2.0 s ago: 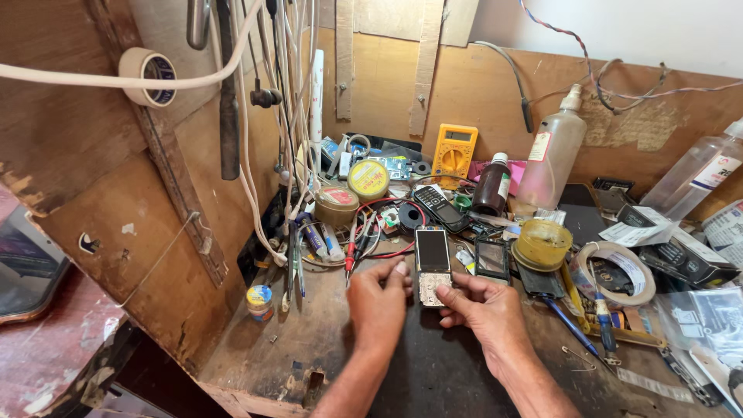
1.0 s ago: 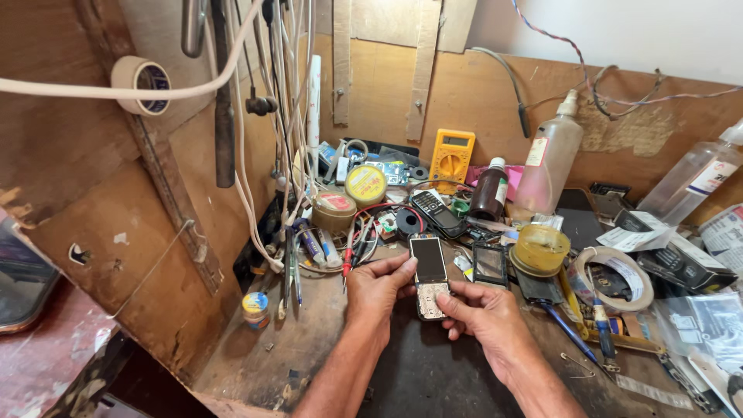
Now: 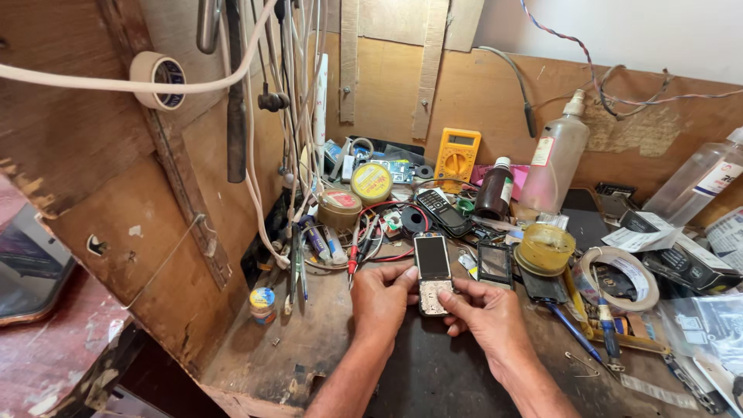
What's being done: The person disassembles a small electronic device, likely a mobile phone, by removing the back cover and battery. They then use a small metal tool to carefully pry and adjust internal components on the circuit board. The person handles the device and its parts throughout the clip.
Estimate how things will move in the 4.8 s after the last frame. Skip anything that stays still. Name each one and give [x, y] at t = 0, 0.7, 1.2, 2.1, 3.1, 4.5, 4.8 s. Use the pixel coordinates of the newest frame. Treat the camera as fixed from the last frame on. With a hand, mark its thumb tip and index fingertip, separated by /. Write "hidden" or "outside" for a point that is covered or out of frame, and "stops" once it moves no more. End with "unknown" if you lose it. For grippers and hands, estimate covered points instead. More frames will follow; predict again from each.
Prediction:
mobile phone body: [434, 274] [436, 273] [437, 277] [437, 273] [442, 270] [443, 280] [427, 295]
left hand: [412, 270]/[416, 266] [420, 271]/[419, 272] [412, 244]/[421, 222] [419, 252]/[425, 226] [412, 269]/[418, 269] [407, 292]/[406, 299] [415, 300]/[420, 264]
right hand: [441, 296]/[439, 282] [446, 295]/[439, 284] [452, 297]/[440, 290] [451, 293]/[441, 286] [454, 291]/[453, 277] [466, 296]/[458, 289] [445, 291]/[441, 288]

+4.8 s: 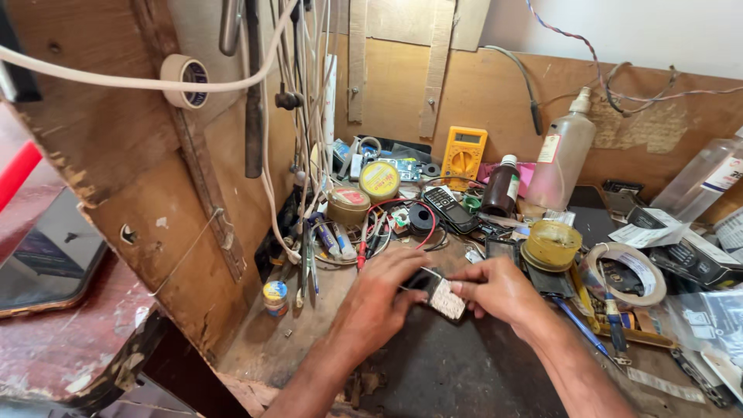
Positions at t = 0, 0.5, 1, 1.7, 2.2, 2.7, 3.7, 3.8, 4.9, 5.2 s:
black phone front cover: [500, 251] [500, 251] [500, 251] [500, 251] [500, 251] [502, 257] [444, 259] [448, 264] [447, 262] [462, 243]
black rubber phone keypad: hidden hidden hidden hidden [498, 294] [493, 290] [455, 285] [458, 292] [455, 308] [455, 308]
left hand: [422, 296]/[427, 260] [431, 300]/[431, 262] [427, 298]/[427, 259] [426, 299]/[425, 245] [425, 302]/[428, 252] [427, 282]/[421, 244] [425, 259]/[427, 261] [429, 264]/[432, 264] [383, 267]/[380, 255] [437, 306]/[432, 286]
right hand: [452, 288]/[448, 285] [481, 274]/[478, 260] [480, 323]/[446, 292] [478, 319]/[447, 287] [521, 304]/[509, 279] [474, 287]/[522, 266] [491, 250]/[456, 258] [481, 262]/[446, 267] [457, 279]/[452, 259] [481, 264]/[478, 247]

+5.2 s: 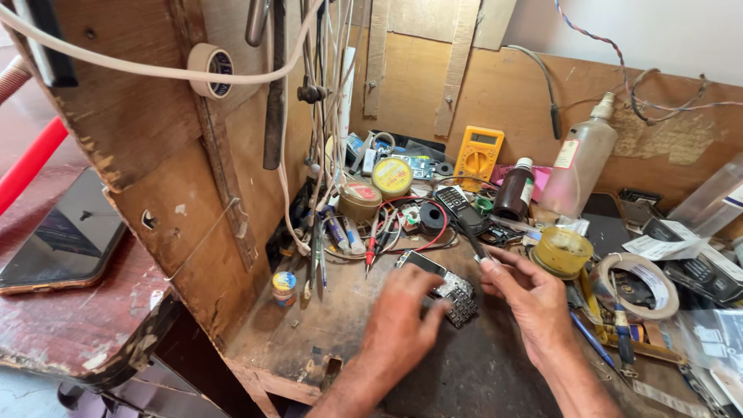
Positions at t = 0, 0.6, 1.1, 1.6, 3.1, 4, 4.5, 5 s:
mobile phone body: [434, 273] [434, 273] [434, 273] [434, 273] [443, 286] [440, 284] [430, 280] [430, 280]
black phone front cover: [474, 245] [493, 254] [497, 256] [504, 250] [503, 252] [502, 251] [466, 269] [439, 275]
black rubber phone keypad: [461, 310] [453, 307] [446, 279] [452, 294] stops
left hand: [443, 306]/[438, 285] [446, 325]/[473, 275] [448, 274]/[448, 247] [442, 266]/[454, 260] [451, 309]/[468, 257] [452, 305]/[462, 252] [382, 250]/[384, 240] [384, 257]/[384, 245]
right hand: [489, 266]/[486, 249] [499, 278]/[503, 263] [502, 277]/[505, 265] [508, 277]/[511, 265] [507, 278]/[508, 267] [505, 278]/[508, 267] [463, 291]/[478, 259] [438, 298]/[448, 263]

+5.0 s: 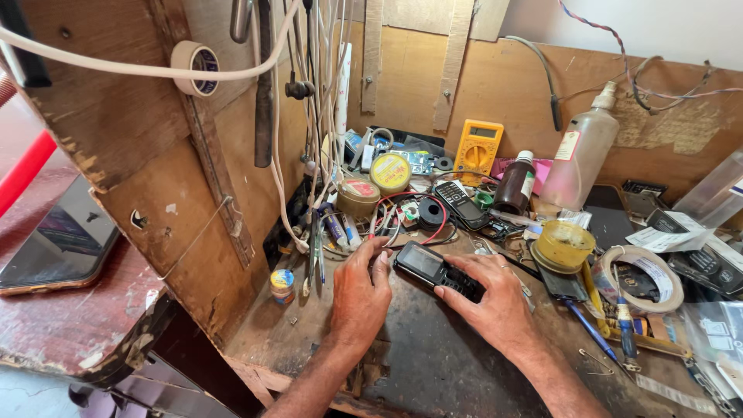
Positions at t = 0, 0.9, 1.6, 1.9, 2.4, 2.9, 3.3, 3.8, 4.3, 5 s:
mobile phone body: [432, 276] [439, 278] [440, 278] [437, 267] [446, 267] [448, 268] [454, 268] [447, 273] [444, 273] [453, 256]
black phone front cover: [439, 271] [441, 274] [441, 274] [437, 264] [446, 257] [450, 258] [452, 251] [442, 253] [446, 252] [453, 250]
left hand: [384, 253]/[384, 241] [406, 275]/[416, 257] [394, 282]/[416, 261] [407, 260]/[418, 250] [417, 260]/[424, 243] [418, 261]/[425, 243] [433, 262]/[432, 251] [416, 241]/[429, 260] [417, 245]/[428, 260] [442, 264]/[443, 241]
right hand: [440, 293]/[449, 258] [437, 299]/[438, 269] [452, 305]/[458, 280] [463, 285]/[464, 269] [460, 276]/[467, 248] [464, 273]/[473, 247] [450, 285]/[464, 241] [436, 293]/[441, 253] [437, 290]/[441, 255] [464, 260]/[466, 247]

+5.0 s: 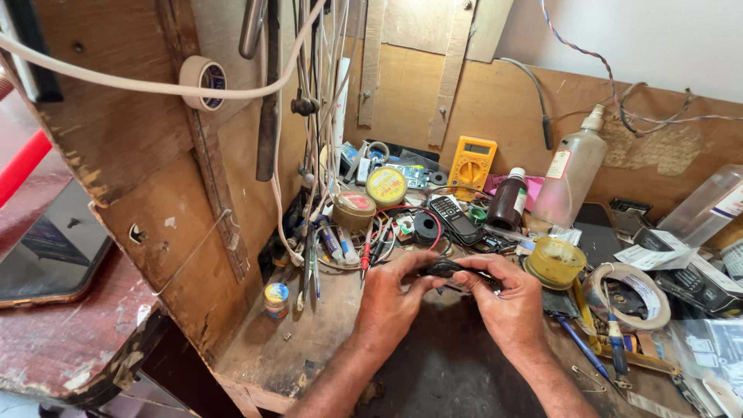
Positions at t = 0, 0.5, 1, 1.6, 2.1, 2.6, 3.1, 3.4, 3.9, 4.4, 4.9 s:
mobile phone body: [447, 271] [438, 278] [439, 277] [445, 259] [446, 262] [445, 263] [439, 254] [435, 255] [430, 266] [433, 273] [437, 276]
black phone front cover: [447, 265] [438, 273] [438, 272] [445, 253] [446, 258] [445, 260] [439, 249] [435, 250] [432, 261] [436, 268] [439, 272]
left hand: [436, 279]/[438, 255] [428, 283]/[437, 263] [425, 283]/[433, 265] [435, 264]/[436, 247] [444, 267]/[443, 250] [438, 265]/[440, 251] [428, 256]/[431, 245] [418, 251]/[419, 230] [412, 249]/[418, 235] [413, 251]/[420, 236] [416, 254]/[423, 235]
right hand: [457, 275]/[460, 261] [433, 282]/[442, 263] [435, 282]/[439, 260] [457, 276]/[462, 251] [456, 270]/[456, 254] [453, 272]/[457, 258] [445, 272]/[453, 249] [439, 265]/[444, 248] [438, 261]/[435, 249] [437, 265]/[435, 252] [437, 270]/[438, 258]

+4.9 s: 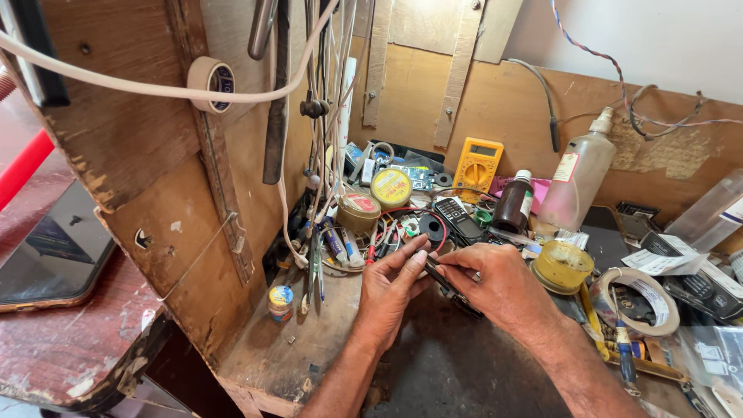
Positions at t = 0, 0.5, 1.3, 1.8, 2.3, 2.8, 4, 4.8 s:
mobile phone body: [441, 279] [437, 275] [443, 277] [440, 279] [441, 277] [438, 268] [434, 264] [442, 275]
left hand: [420, 256]/[427, 237] [420, 260]/[426, 245] [428, 266]/[426, 253] [425, 262]/[424, 252] [422, 268]/[419, 254] [410, 259]/[408, 253] [414, 265]/[408, 248] [438, 288]/[439, 274]
right hand: [441, 273]/[442, 260] [441, 275]/[441, 263] [438, 279]/[445, 263] [437, 270]/[446, 261] [449, 262]/[449, 244] [478, 270]/[481, 250] [469, 276]/[479, 248] [489, 283]/[486, 284]

